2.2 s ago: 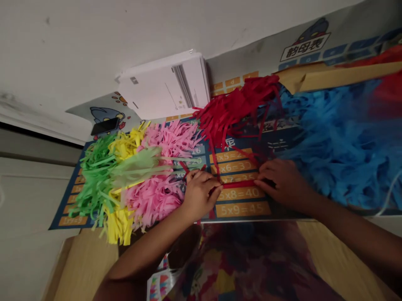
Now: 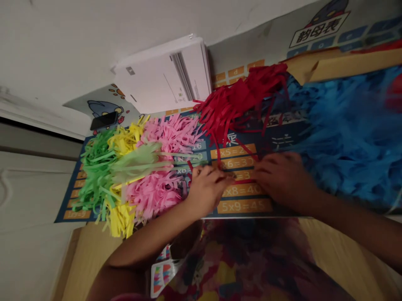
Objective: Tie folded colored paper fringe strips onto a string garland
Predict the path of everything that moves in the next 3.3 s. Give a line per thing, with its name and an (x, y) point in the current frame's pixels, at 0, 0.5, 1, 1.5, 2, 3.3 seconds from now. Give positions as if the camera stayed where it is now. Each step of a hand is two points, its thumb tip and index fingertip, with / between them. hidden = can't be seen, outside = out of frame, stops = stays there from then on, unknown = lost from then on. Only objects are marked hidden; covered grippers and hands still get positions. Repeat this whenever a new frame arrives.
red paper fringe strip: (242, 181) (243, 185) (272, 269) (251, 268) (225, 226) (236, 218)
left hand: (227, 184)/(230, 182) (240, 184)/(238, 183) (252, 243)/(260, 246) (260, 247)/(266, 248) (221, 188)/(220, 188) (247, 209)/(245, 206)

